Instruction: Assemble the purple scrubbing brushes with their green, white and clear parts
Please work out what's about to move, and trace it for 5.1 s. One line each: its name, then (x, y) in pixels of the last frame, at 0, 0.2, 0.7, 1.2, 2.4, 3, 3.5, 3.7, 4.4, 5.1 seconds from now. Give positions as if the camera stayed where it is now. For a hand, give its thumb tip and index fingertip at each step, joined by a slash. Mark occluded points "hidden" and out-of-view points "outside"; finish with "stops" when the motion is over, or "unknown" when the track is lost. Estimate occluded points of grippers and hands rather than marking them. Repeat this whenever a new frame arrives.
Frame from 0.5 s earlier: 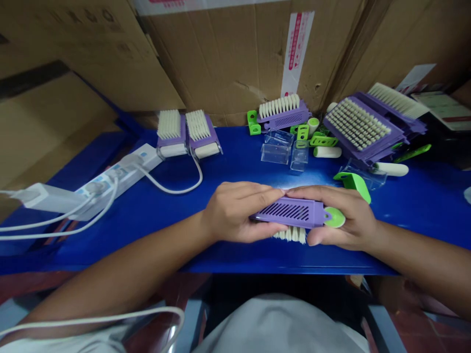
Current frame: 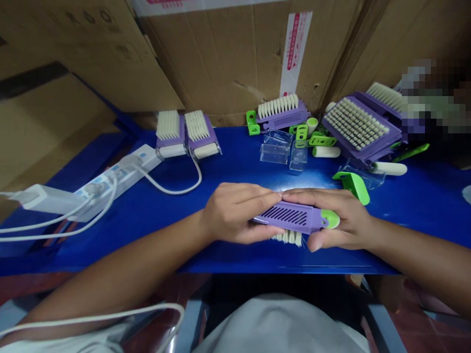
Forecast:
purple scrubbing brush with white bristles and roller: (288, 220) (289, 219) (287, 210) (285, 215) (285, 212) (285, 212) (284, 209) (277, 190) (265, 174) (262, 173)
left hand: (288, 234)/(281, 202) (288, 234)/(281, 201) (285, 227)/(279, 197) (283, 231)/(280, 199) (284, 229)/(279, 197) (286, 230)/(280, 198) (284, 224)/(280, 196) (278, 204)/(272, 179) (262, 161)/(254, 155) (259, 156)/(252, 154)
right hand: (303, 254)/(279, 199) (301, 257)/(278, 197) (292, 232)/(278, 190) (294, 240)/(276, 192) (293, 240)/(272, 191) (293, 241)/(273, 192) (293, 241)/(277, 184) (306, 244)/(294, 154) (335, 164)/(324, 159) (306, 173)/(291, 159)

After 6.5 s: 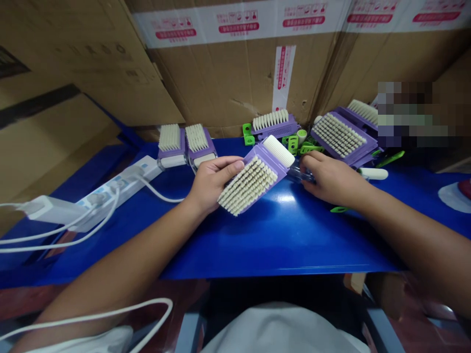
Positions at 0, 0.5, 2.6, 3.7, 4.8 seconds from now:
purple scrubbing brush with white bristles and roller: (254, 177) (254, 176) (260, 188) (262, 192) (263, 193)
clear plastic cover: (300, 174) (300, 175) (308, 159) (302, 164) (298, 169)
left hand: (251, 162)/(247, 163) (249, 160)/(247, 162) (261, 175)/(255, 169) (264, 180)/(257, 172) (267, 183)/(260, 174)
right hand: (304, 180)/(301, 174) (310, 180)/(293, 164) (313, 160)/(296, 144) (307, 170)/(295, 141) (303, 175)/(294, 137)

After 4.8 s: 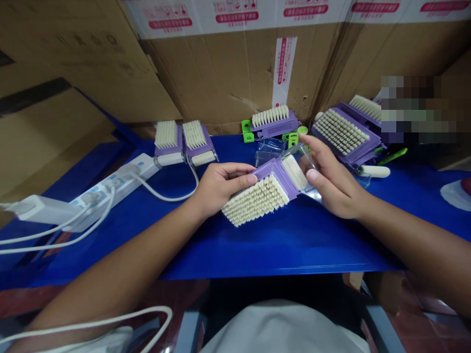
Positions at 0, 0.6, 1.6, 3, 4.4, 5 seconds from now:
clear plastic cover: (302, 167) (300, 169) (299, 170) (296, 173) stops
left hand: (267, 182)/(260, 172) (267, 184)/(260, 173) (269, 184)/(261, 173) (269, 183)/(262, 174) (269, 185)/(262, 175) (262, 195)/(255, 173)
right hand: (305, 174)/(294, 134) (302, 177)/(291, 136) (301, 179)/(289, 138) (295, 189)/(287, 142) (298, 186)/(288, 143) (290, 191)/(280, 168)

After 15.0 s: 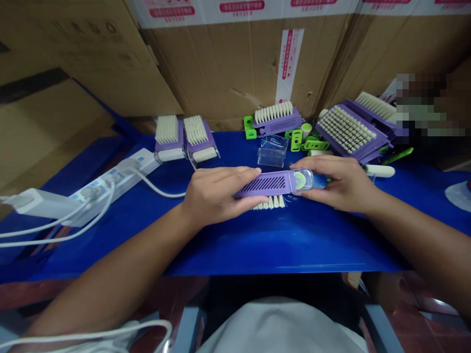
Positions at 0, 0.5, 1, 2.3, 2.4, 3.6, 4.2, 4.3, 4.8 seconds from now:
clear plastic cover: (302, 180) (308, 183) (306, 182) (305, 182) (305, 182) (302, 170) (303, 166) (304, 167) (310, 176)
left hand: (267, 195)/(260, 175) (259, 203)/(263, 185) (268, 202)/(261, 182) (268, 203)/(261, 180) (268, 204)/(260, 180) (266, 195)/(264, 167) (261, 182)/(256, 165) (261, 183)/(256, 168) (263, 188)/(260, 173)
right hand: (293, 193)/(286, 174) (298, 191)/(290, 178) (296, 190)/(290, 176) (294, 192)/(290, 176) (295, 193)/(289, 176) (294, 190)/(286, 168) (298, 175)/(291, 172) (296, 178)/(290, 176) (294, 189)/(286, 164)

